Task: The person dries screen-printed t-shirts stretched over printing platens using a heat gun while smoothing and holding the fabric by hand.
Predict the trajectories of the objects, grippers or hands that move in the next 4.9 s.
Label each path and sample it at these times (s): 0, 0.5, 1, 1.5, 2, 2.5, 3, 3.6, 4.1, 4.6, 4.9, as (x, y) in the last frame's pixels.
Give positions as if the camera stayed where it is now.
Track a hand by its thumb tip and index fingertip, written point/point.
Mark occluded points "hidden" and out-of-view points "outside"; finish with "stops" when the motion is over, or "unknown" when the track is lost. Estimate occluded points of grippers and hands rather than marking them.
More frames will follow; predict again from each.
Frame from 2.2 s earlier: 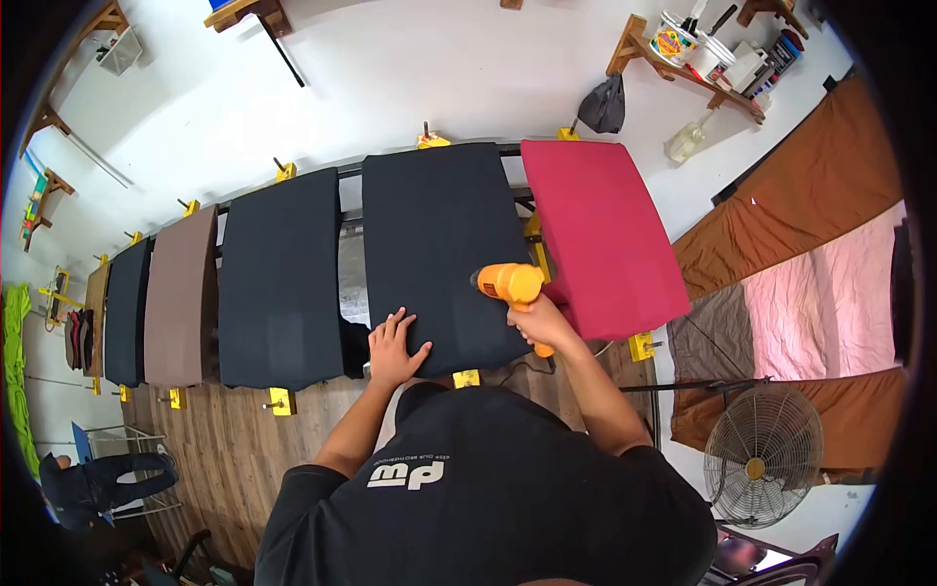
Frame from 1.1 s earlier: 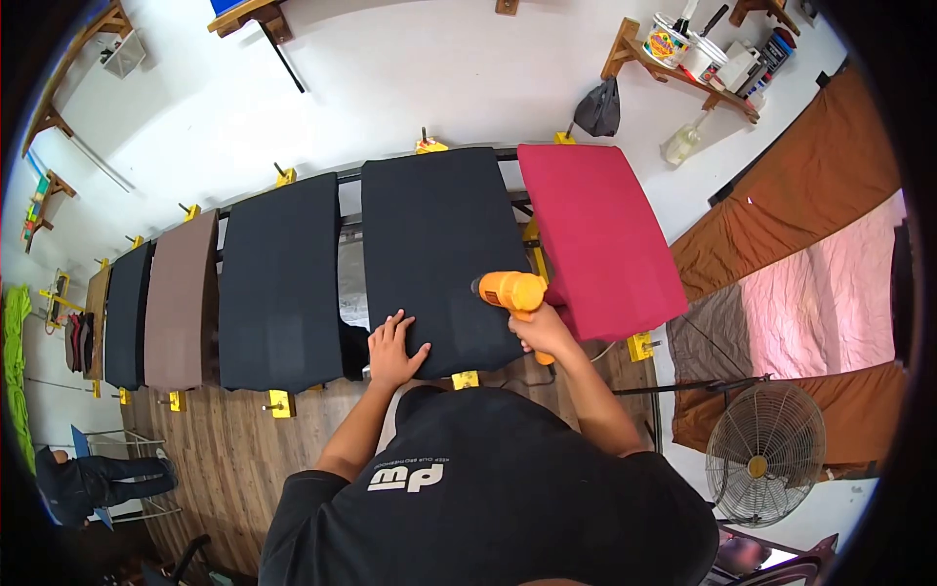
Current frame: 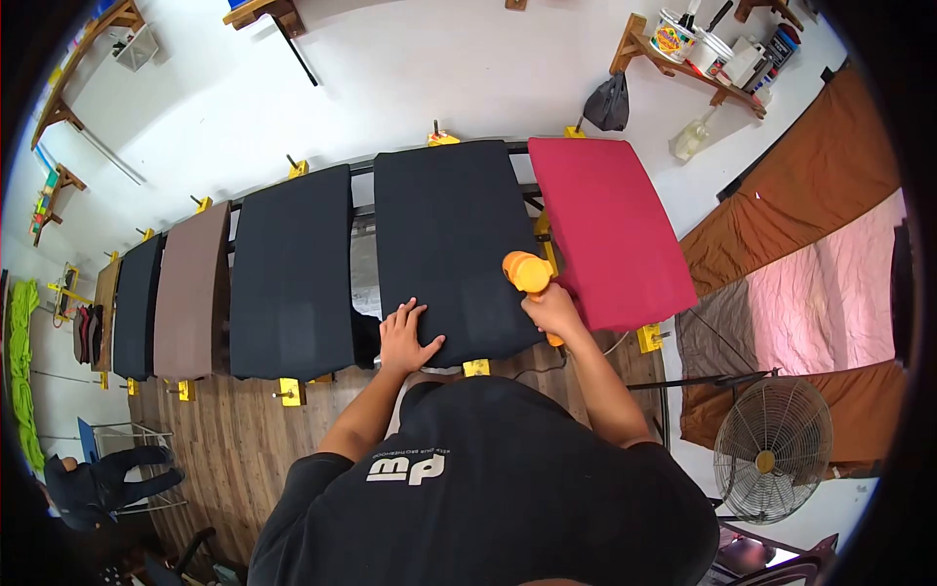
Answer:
orange heat gun: (530, 275) (542, 336) (529, 299) (524, 326) (526, 324) (497, 292) (524, 345) (517, 305) (527, 327) (521, 331) (528, 337)
right hand: (525, 300)/(531, 304) (538, 358)/(542, 349) (524, 327)/(525, 323) (524, 348)/(529, 333) (525, 351)/(528, 346) (503, 315)/(506, 307) (529, 372)/(529, 363) (517, 336)/(518, 333) (524, 346)/(527, 338) (516, 360)/(518, 359) (522, 367)/(524, 364)

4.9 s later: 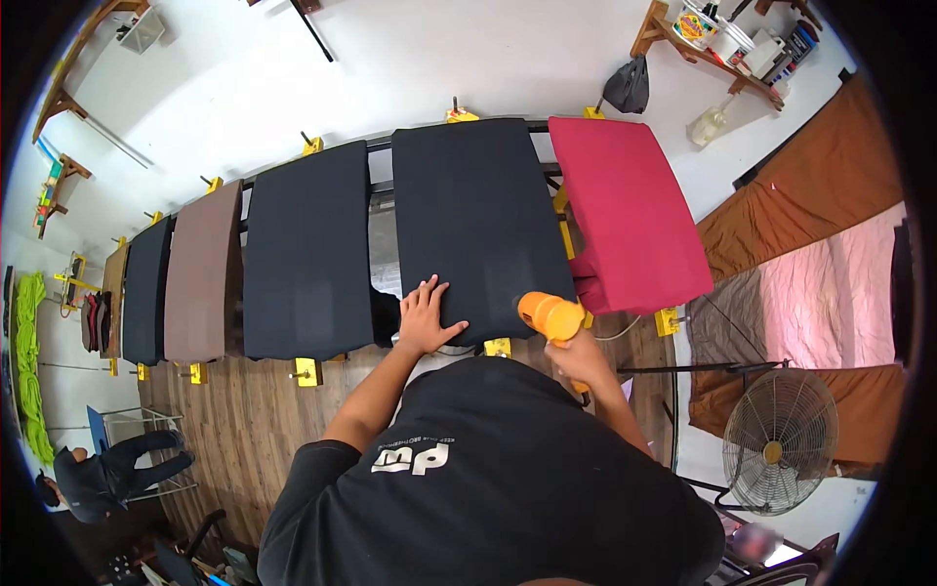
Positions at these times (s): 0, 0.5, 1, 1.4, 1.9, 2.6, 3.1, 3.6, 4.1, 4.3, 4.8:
orange heat gun: (552, 316) (533, 273) (525, 312) (532, 325) (517, 262) (525, 323) (511, 277) (538, 312) (529, 274) (522, 261) (549, 318)
left hand: (463, 323)/(442, 284) (455, 340)/(441, 298) (451, 361)/(439, 307) (447, 375)/(434, 307) (445, 379)/(439, 311) (435, 312)/(412, 326) (452, 311)/(435, 321) stops
right hand: (547, 346)/(547, 343) (527, 302)/(532, 308) (528, 339)/(535, 335) (541, 346)/(543, 339) (520, 288)/(523, 284) (532, 346)/(531, 335) (511, 303)/(516, 299) (537, 344)/(539, 337) (527, 307)/(531, 311) (520, 293)/(525, 297) (554, 350)/(554, 344)

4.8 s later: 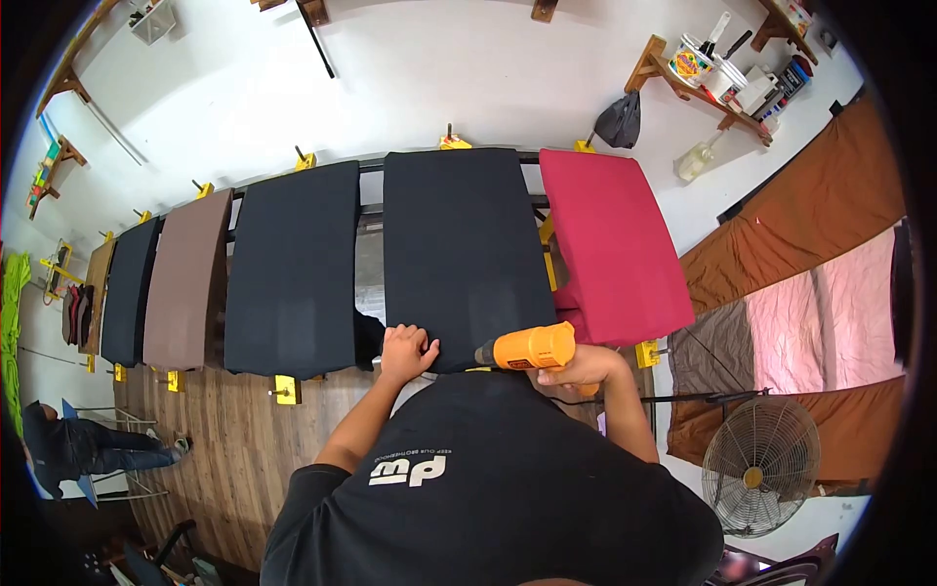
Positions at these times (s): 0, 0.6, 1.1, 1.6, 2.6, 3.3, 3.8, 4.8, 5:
orange heat gun: (533, 349) (536, 307) (544, 330) (534, 319) (537, 353) (537, 343) (542, 342) (518, 306) (523, 337)
left hand: (437, 343)/(421, 350) (437, 342)/(421, 349) (437, 342)/(421, 349) (437, 342)/(422, 348) (437, 343)/(421, 343) (399, 313)/(377, 311) (402, 308)/(390, 327) stops
right hand: (537, 380)/(537, 374) (519, 331)/(526, 329) (547, 363)/(545, 357) (520, 342)/(527, 348) (529, 378)/(531, 367) (530, 367)/(538, 354) (533, 366)/(539, 354) (510, 331)/(515, 322) (517, 360)/(519, 348)

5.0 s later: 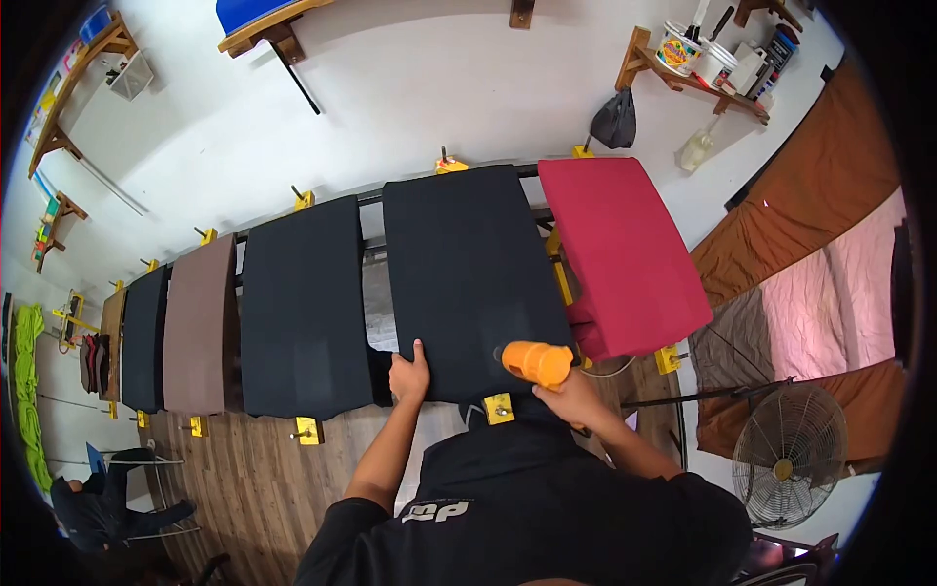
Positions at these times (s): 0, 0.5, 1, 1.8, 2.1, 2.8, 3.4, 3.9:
orange heat gun: (537, 363) (547, 369) (537, 317) (536, 333) (534, 312) (548, 347) (543, 328) (550, 366)
left hand: (419, 340)/(405, 361) (417, 343)/(404, 356) (420, 352)/(401, 364) (420, 352)/(404, 363) (420, 353)/(405, 364) (442, 381)/(415, 352) (451, 386)/(414, 350) (457, 393)/(414, 350)
right hand: (532, 388)/(534, 375) (540, 394)/(544, 386) (526, 338)/(535, 350) (524, 352)/(538, 363) (520, 333)/(532, 351) (535, 374)/(541, 381) (534, 357)/(540, 364) (545, 396)/(553, 388)

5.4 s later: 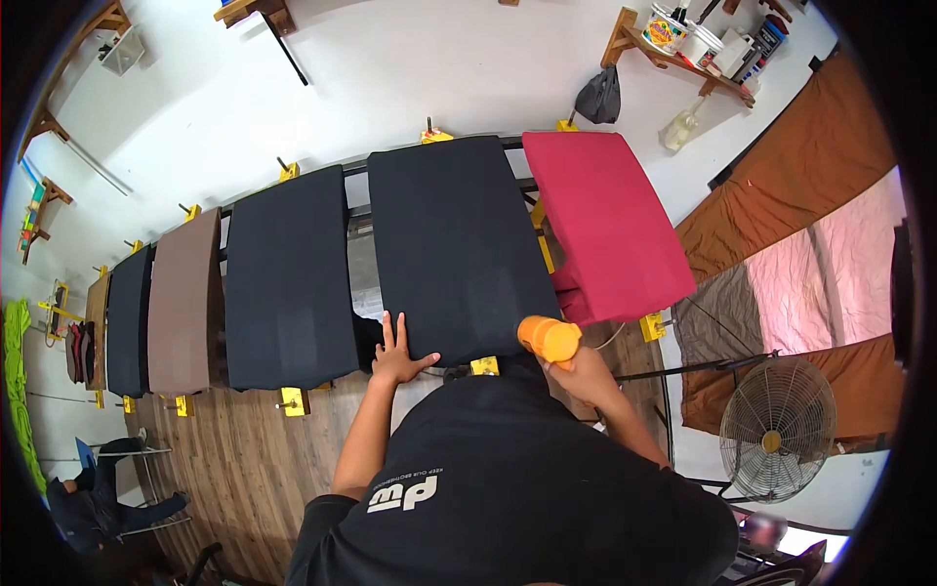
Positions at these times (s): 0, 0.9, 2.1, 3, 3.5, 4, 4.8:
orange heat gun: (549, 340) (551, 313) (550, 317) (533, 291) (534, 281) (538, 313) (529, 285)
left hand: (441, 361)/(397, 312) (405, 393)/(401, 315) (438, 347)/(406, 307) unknown
right hand: (547, 365)/(552, 353) (545, 339)/(551, 328) (544, 340)/(547, 332) (530, 317)/(539, 306) (526, 306)/(534, 298) (532, 335)/(537, 325) (521, 309)/(528, 309)

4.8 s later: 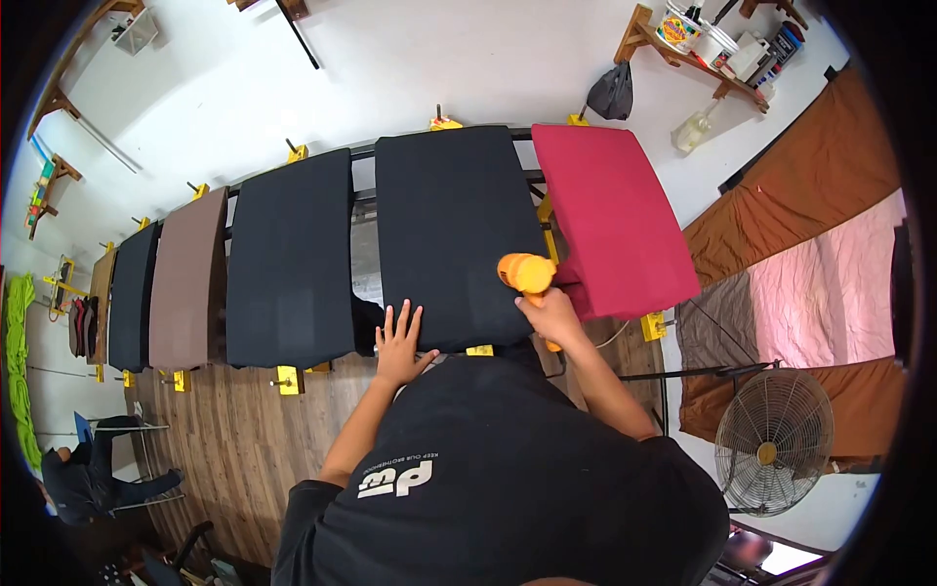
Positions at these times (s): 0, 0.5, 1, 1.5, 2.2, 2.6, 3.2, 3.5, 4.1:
orange heat gun: (529, 275) (532, 300) (541, 297) (543, 287) (526, 267) (529, 307) (510, 269) (509, 275) (524, 284)
right hand: (518, 299)/(526, 300) (523, 326)/(529, 321) (533, 325)/(540, 329) (537, 317)/(543, 324) (522, 299)/(526, 305) (527, 331)/(534, 324) (506, 297)/(512, 302) (499, 305)/(511, 309) (505, 310)/(512, 319)

